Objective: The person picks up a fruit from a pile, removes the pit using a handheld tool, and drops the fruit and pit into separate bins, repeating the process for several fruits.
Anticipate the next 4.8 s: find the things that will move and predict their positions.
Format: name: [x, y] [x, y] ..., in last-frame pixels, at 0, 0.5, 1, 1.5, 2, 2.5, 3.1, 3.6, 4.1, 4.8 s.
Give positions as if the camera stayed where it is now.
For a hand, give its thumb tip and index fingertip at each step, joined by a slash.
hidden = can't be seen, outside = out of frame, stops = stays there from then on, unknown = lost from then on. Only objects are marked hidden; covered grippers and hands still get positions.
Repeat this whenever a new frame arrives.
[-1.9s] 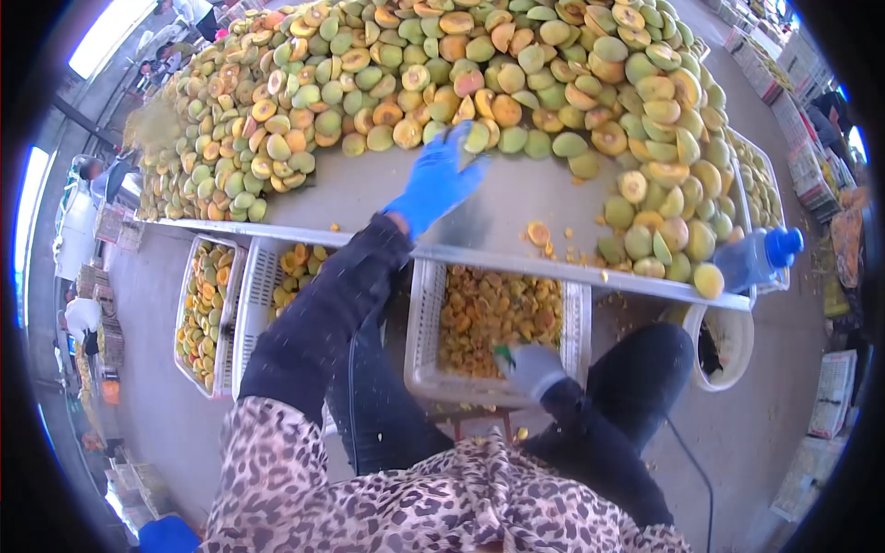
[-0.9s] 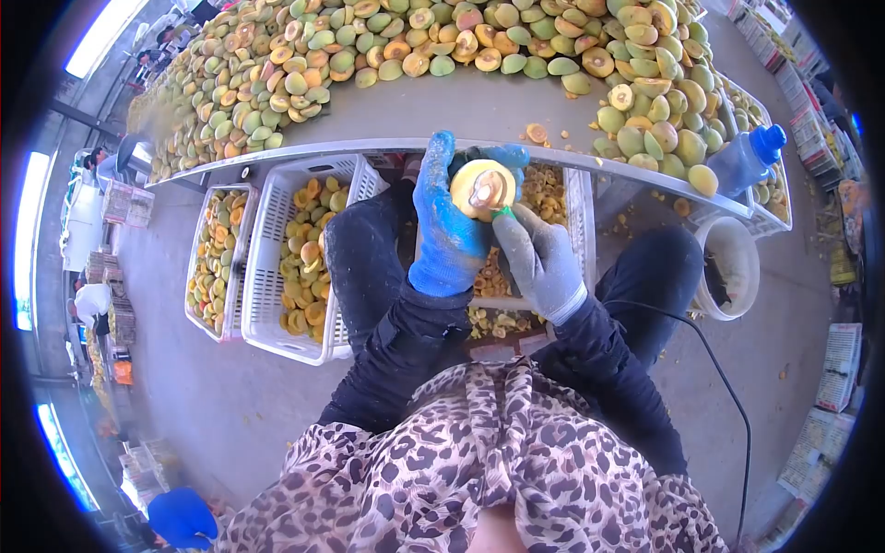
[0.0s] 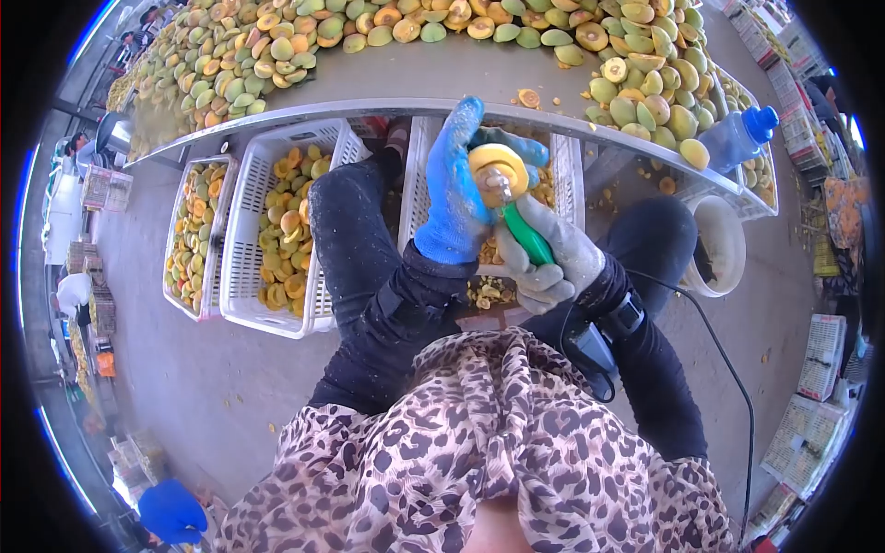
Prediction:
green-handled pitting tool: [514, 218] [509, 218] [487, 164] [528, 200] [518, 205] [534, 182] [507, 152] [517, 194] [550, 235] [541, 227]
peach half: [498, 173] [486, 175] [456, 172] [303, 142] hidden hidden hidden hidden hidden hidden
peach half: [506, 32] [506, 32] [506, 32] [506, 32] [492, 57] [476, 86] [491, 129] [505, 160] [527, 167] [508, 132]
left hand: [465, 109]/[514, 125] [450, 134]/[499, 144] [424, 148]/[442, 141] [321, 138]/[309, 135] [521, 46]/[512, 19] [485, 93]/[480, 74] [458, 88]/[498, 90] [510, 126]/[514, 115] [518, 117]/[544, 140] [499, 95]/[522, 114]
right hand: [522, 199]/[526, 259] [520, 198]/[519, 256] [482, 176]/[509, 182] [521, 203]/[537, 206] [515, 208]/[528, 211] [536, 190]/[540, 195] [500, 163]/[506, 171] [515, 193]/[509, 218] [549, 196]/[539, 260] [540, 233]/[531, 243]

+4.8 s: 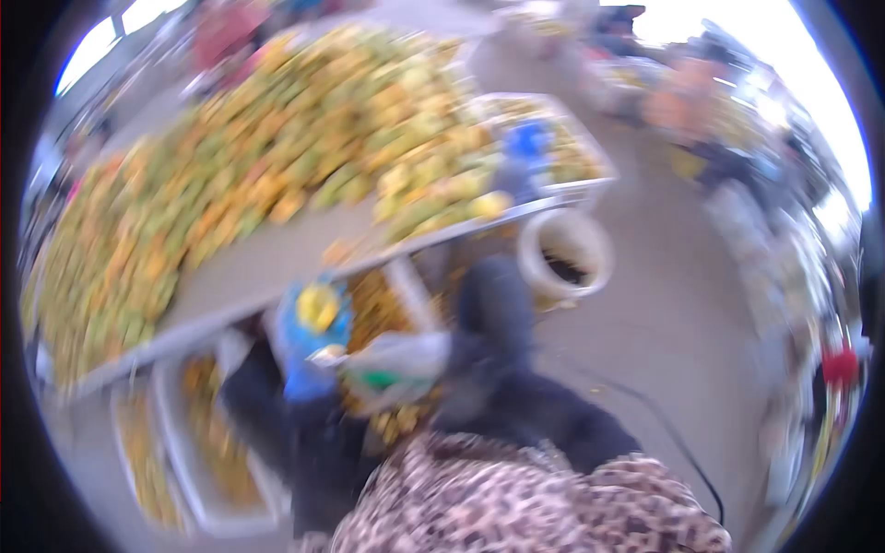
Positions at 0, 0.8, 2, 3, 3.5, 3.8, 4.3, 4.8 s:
green-handled pitting tool: [362, 373] [382, 319] [356, 311] [340, 345] [372, 357] [360, 369] [335, 319] [382, 305]
peach half: [317, 307] [228, 402] hidden hidden hidden hidden hidden hidden
peach half: [283, 207] [283, 207] [305, 235] [317, 331] [346, 318] [320, 327] [304, 324] [290, 371]
left hand: [295, 284]/[318, 289] [226, 408]/[208, 386] [301, 223]/[304, 221] [287, 296]/[318, 312] [321, 279]/[351, 293] [308, 294]/[325, 303] [277, 322]/[282, 301] [260, 357]/[261, 352]
right hand: [362, 379]/[364, 387] [388, 322]/[397, 327] [360, 319]/[367, 325] [330, 350]/[352, 380] [361, 330]/[380, 380] [354, 322]/[352, 365] [336, 329]/[358, 324] [372, 312]/[390, 308]

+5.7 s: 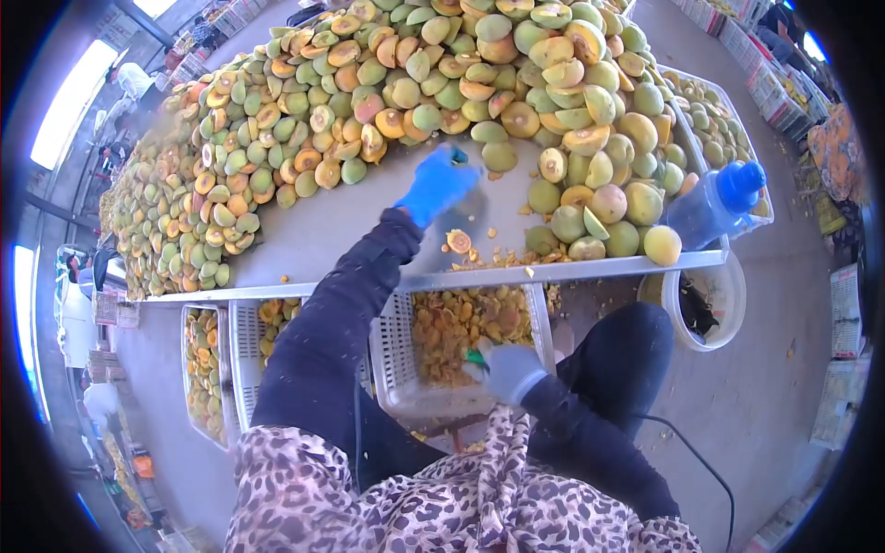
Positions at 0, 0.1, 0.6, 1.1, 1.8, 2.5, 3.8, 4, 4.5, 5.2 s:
green-handled pitting tool: [473, 357] [471, 351] [424, 381] [427, 407] [472, 442] [443, 370] [476, 359] [479, 355] [440, 369] [418, 412]
peach half: [458, 156] [439, 192] [410, 359] [413, 398] [402, 363] [363, 356] hidden hidden hidden hidden
peach half: [499, 156] [499, 156] [499, 156] [499, 156] [499, 156] [499, 156] [510, 156] [479, 177] [424, 345] [400, 395]
left hand: [467, 171]/[460, 156] [439, 179]/[453, 170] [338, 336]/[407, 326] [393, 407]/[418, 341] [360, 340]/[395, 339] [322, 350]/[335, 334] [520, 182]/[512, 152] [486, 181]/[483, 180] [377, 320]/[429, 305] [338, 369]/[387, 358]
right hand: [469, 364]/[484, 357] [470, 361]/[479, 358] [425, 399]/[437, 394] [430, 431]/[438, 421] [469, 409]/[462, 455] [436, 388]/[462, 378] [473, 363]/[488, 362] [476, 365]/[492, 361] [444, 391]/[451, 382] [416, 434]/[420, 414]

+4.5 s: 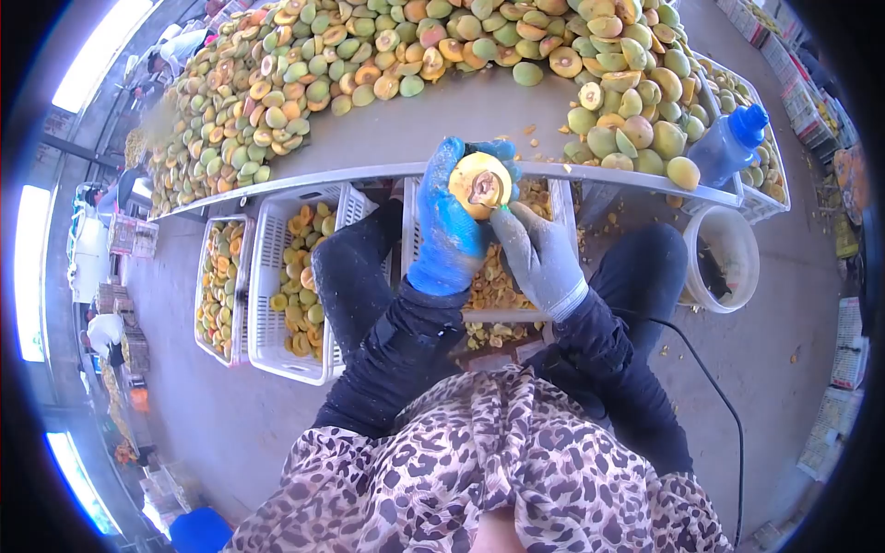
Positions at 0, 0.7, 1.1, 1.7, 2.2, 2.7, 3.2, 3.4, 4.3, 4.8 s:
green-handled pitting tool: [494, 203] [470, 235] [470, 248] [474, 280] [495, 286] [481, 211] [623, 123] [654, 109] [562, 83] [650, 136]
peach half: [480, 184] [462, 211] [468, 217] [464, 223] [474, 203] [455, 219] hidden hidden hidden hidden
bunch of peach halves: [625, 133] [625, 133] [625, 133] [625, 133] [625, 133] [625, 133] [625, 133] [618, 127] [509, 126] [510, 127]
left hand: [445, 149]/[490, 148] [404, 179]/[452, 173] [413, 186]/[459, 180] [411, 184]/[469, 195] [441, 182]/[484, 190] [440, 224]/[430, 193] [323, 212]/[322, 203] [404, 185]/[407, 174] [430, 139]/[419, 136] [430, 138]/[420, 139]
right hand: [496, 219]/[500, 224] [466, 252]/[468, 248] [466, 264]/[466, 256] [471, 260]/[484, 304] [498, 260]/[497, 324] [493, 224]/[506, 224] [618, 127]/[632, 125] [649, 106]/[663, 107] [559, 77]/[573, 78] [639, 131]/[653, 141]

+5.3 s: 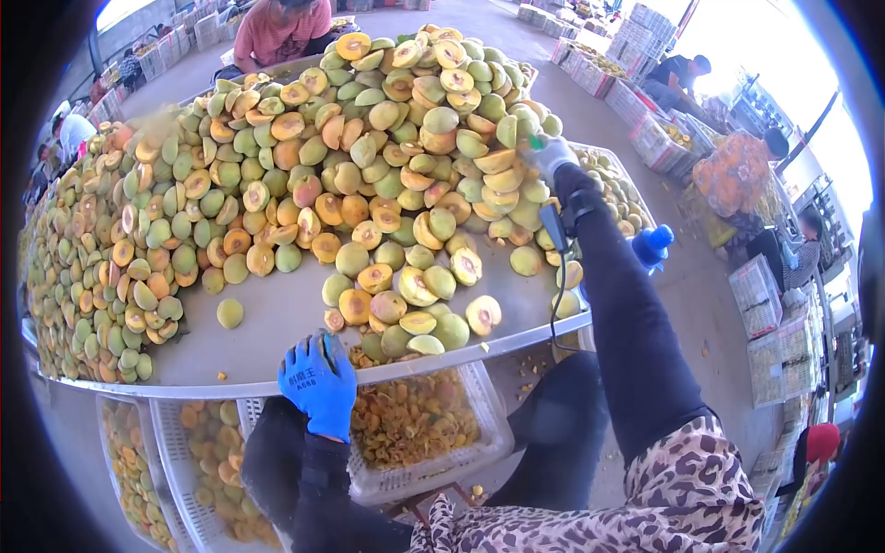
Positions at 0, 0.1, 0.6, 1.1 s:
green-handled pitting tool: [535, 142] [521, 156] [455, 236] [457, 411]
peach half: hidden hidden [396, 340] [359, 432]
bunch of peach halves: [401, 293] [401, 293] [393, 293] [370, 391]
left hand: [333, 343]/[319, 335] [334, 344]/[320, 336] [325, 351]/[308, 333] [330, 455]/[343, 414]
right hand: [519, 151]/[528, 143] [496, 179]/[502, 164] [437, 253]/[456, 227] [453, 422]/[461, 393]

